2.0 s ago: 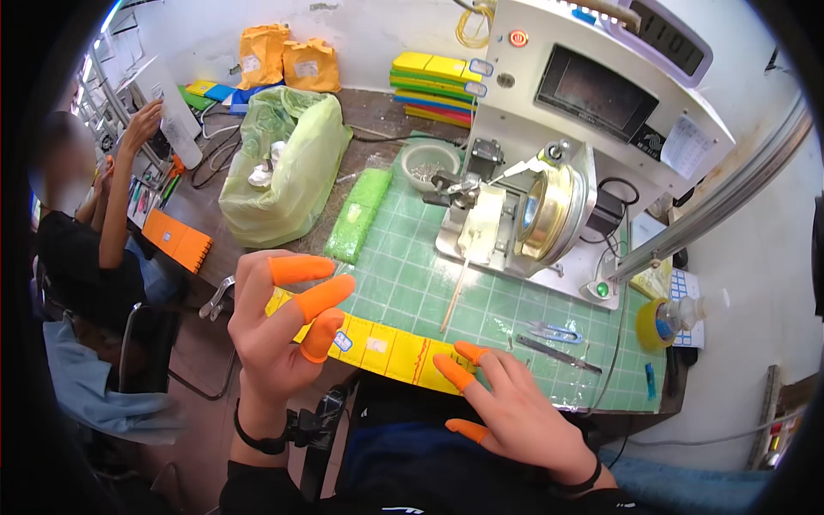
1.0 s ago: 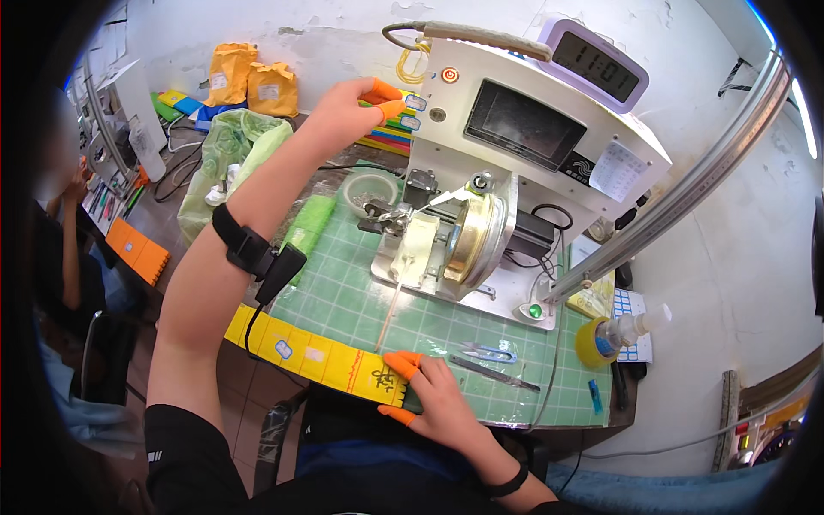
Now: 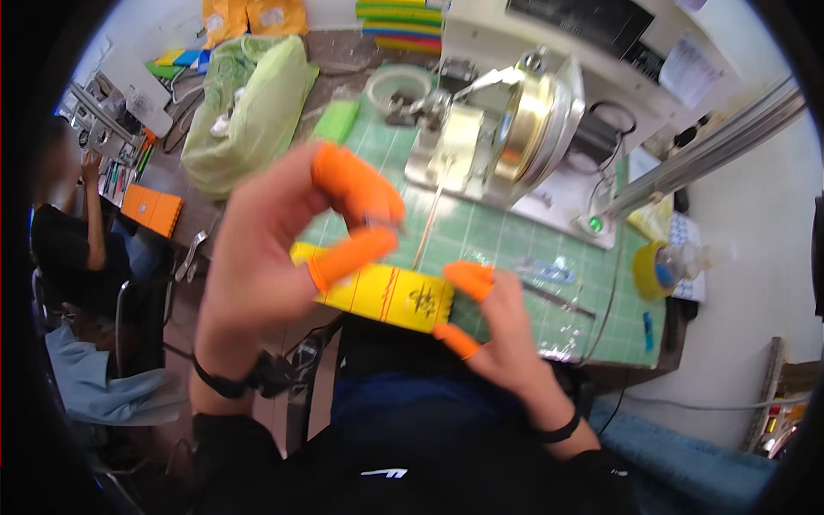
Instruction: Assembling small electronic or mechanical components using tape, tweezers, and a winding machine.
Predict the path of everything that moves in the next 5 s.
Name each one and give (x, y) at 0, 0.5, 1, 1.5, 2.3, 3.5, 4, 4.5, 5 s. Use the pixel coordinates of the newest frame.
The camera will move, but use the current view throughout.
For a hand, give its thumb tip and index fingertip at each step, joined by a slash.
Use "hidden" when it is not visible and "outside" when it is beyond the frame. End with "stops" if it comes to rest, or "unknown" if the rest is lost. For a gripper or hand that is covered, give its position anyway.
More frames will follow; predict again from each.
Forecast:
long yellow notched strip: (367, 287) (367, 287) (367, 287) (367, 287) (367, 287) (367, 287) (367, 287) (367, 287) (302, 288)
small blue-edged white label: (384, 224) (411, 341) (420, 354) (446, 382) (398, 356) (292, 283) (299, 280) (301, 283) hidden
left hand: (385, 246)/(371, 211) (410, 361)/(392, 325) (397, 361)/(396, 323) (289, 317)/(362, 331) (391, 360)/(371, 336) (281, 283)/(274, 266) (296, 279)/(286, 262) (305, 309)/(298, 264) (313, 324)/(301, 274)
right hand: (438, 331)/(453, 272) (416, 368)/(417, 313) (430, 371)/(433, 355) (443, 393)/(461, 365) (406, 365)/(414, 318) (402, 337)/(392, 290) (406, 334)/(389, 299) (403, 334)/(388, 302) (406, 339)/(401, 283)

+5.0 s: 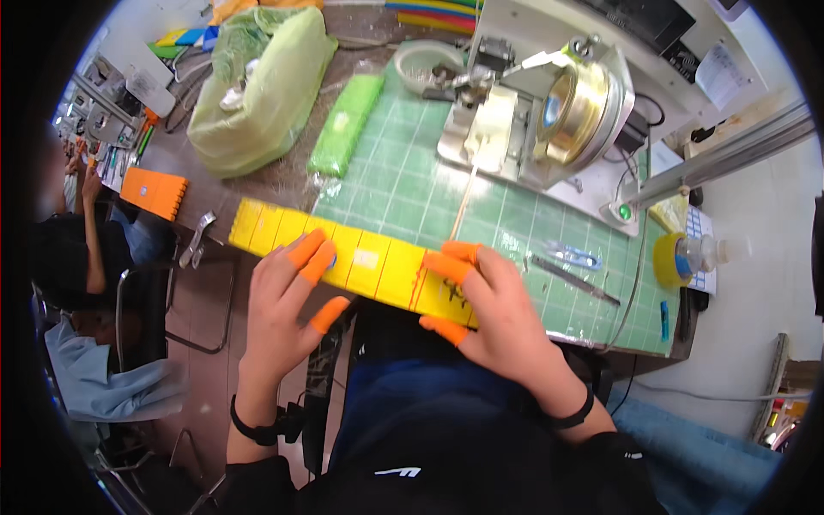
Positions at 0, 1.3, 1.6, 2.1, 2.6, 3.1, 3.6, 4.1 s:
long yellow notched strip: (354, 259) (358, 278) (364, 277) (354, 283) (417, 166) (421, 178) (410, 186) hidden
small blue-edged white label: hidden (334, 280) (334, 280) (334, 280) (397, 153) (404, 170) (394, 181) hidden
small blue-edged white label: hidden outside outside outside (212, 263) (307, 270) (311, 281) (301, 284)
left hand: (339, 303)/(327, 249) outside outside outside (187, 292)/(168, 239) (299, 281)/(296, 262) (315, 293)/(308, 255) (299, 293)/(292, 263)
right hand: (440, 318)/(440, 258) (440, 341)/(447, 294) (443, 339)/(451, 288) (443, 346)/(456, 293) (498, 334)/(544, 253) (505, 333)/(551, 254) (501, 329)/(541, 260) unknown

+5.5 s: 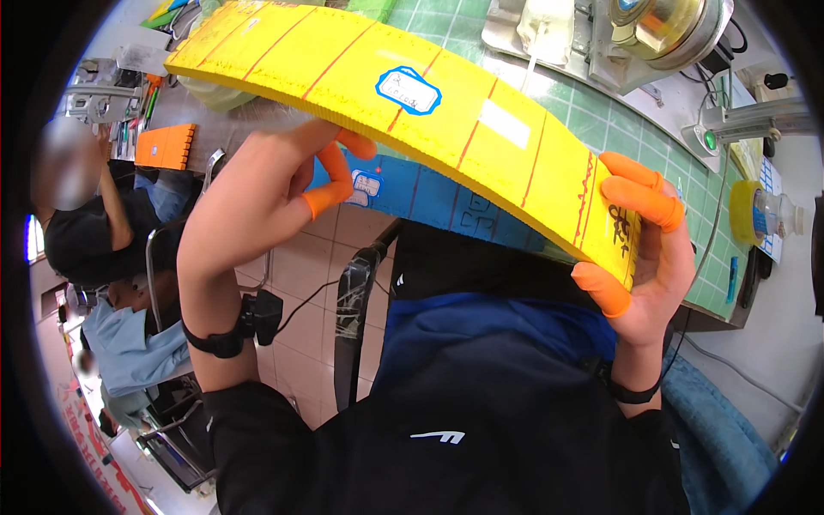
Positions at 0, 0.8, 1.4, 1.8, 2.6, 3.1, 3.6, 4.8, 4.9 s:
long yellow notched strip: (435, 106) (437, 107) (434, 111) (409, 118) (389, 177) (391, 175) (357, 173) (327, 167) (327, 167)
small blue-edged white label: (409, 90) (409, 90) (410, 95) (400, 104) (390, 177) (371, 163) stops
small blue-edged white label: (357, 197) (365, 188) (376, 185) (382, 183) hidden hidden hidden hidden hidden
metal spring clip: (207, 178) (207, 178) (207, 178) (207, 178) (207, 178) (207, 178) (207, 178) (232, 176) (232, 174)
left hand: (332, 191)/(354, 155) (352, 187)/(348, 165) (384, 243)/(380, 183) (378, 229)/(371, 176) (183, 247)/(198, 222) (293, 201)/(256, 150) (263, 199)/(243, 163) (214, 215)/(222, 203) (213, 214)/(226, 200)
right hand: (562, 271)/(614, 188) (564, 268)/(616, 186) (558, 270)/(610, 187) (528, 260)/(576, 178) (503, 248)/(510, 177) (548, 260)/(559, 161) (522, 247)/(519, 156) (421, 235)/(386, 138) (412, 229)/(376, 136)

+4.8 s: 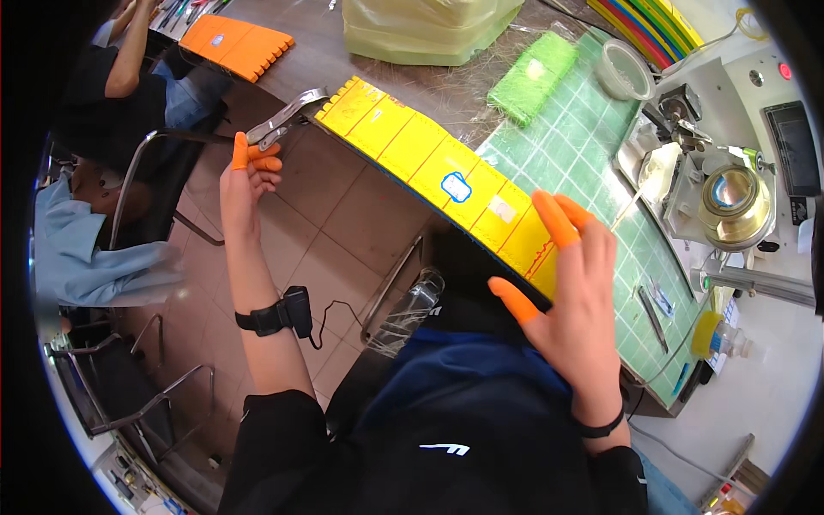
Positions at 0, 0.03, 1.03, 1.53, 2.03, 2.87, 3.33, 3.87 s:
long yellow notched strip: (463, 188) (463, 188) (458, 183) (447, 185) (460, 171) (450, 177) (449, 179) (511, 207)
metal spring clip: (286, 118) (287, 116) (293, 118) (293, 119) (289, 120) (268, 144) (297, 127) (361, 124)
left hand: (245, 149)/(257, 140) (244, 148)/(262, 139) (251, 149)/(271, 134) (253, 150)/(271, 134) (250, 148)/(271, 133) (233, 176)/(243, 161) (262, 156)/(273, 138) (221, 149)/(217, 120)
right hand: (518, 287)/(557, 207) (511, 279)/(545, 197) (502, 259)/(521, 184) (501, 256)/(513, 184) (500, 252)/(525, 181) (495, 247)/(513, 182) (493, 247)/(510, 186) outside/(658, 442)

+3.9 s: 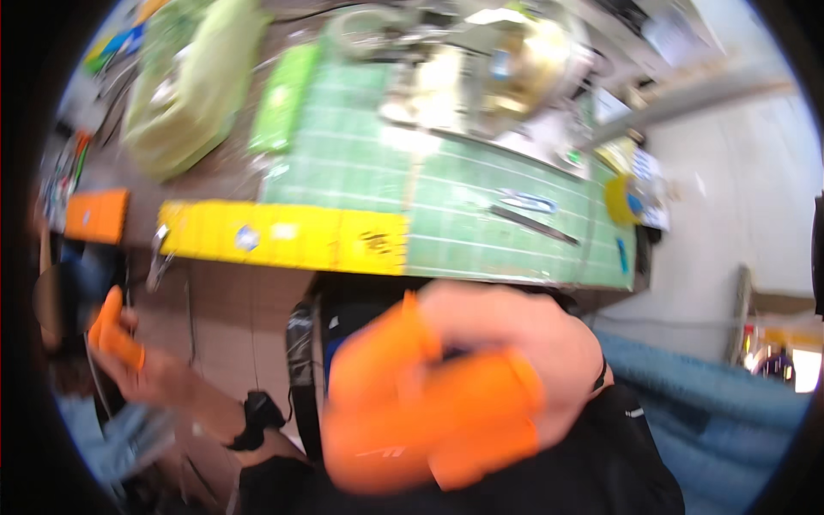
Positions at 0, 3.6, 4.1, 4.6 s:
left hand: (116, 323)/(104, 308) (415, 315)/(367, 253) (476, 293)/(456, 276) (469, 256)/(500, 222)

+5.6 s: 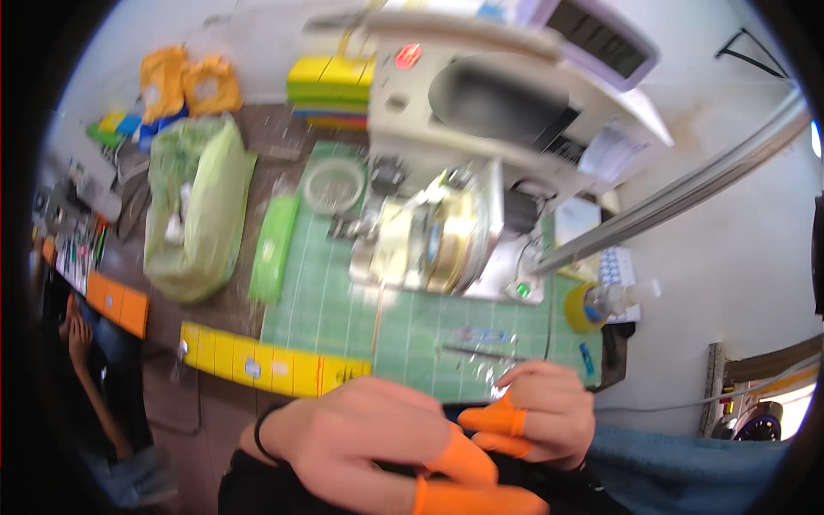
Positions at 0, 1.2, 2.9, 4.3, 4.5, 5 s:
bundle of thin pale fibres: (273, 248) (273, 248) (287, 254) (260, 289) (290, 434) (337, 420)
left hand: (452, 493)/(481, 487) (491, 383)/(493, 358) (296, 208)/(302, 195) (248, 341)/(246, 332) (241, 486)/(247, 483) (317, 398)/(317, 383)
right hand: (472, 435)/(483, 420) (494, 405)/(503, 386) (420, 373)/(413, 363) (408, 401)/(401, 383) (378, 412)/(366, 387) (345, 411)/(317, 366)

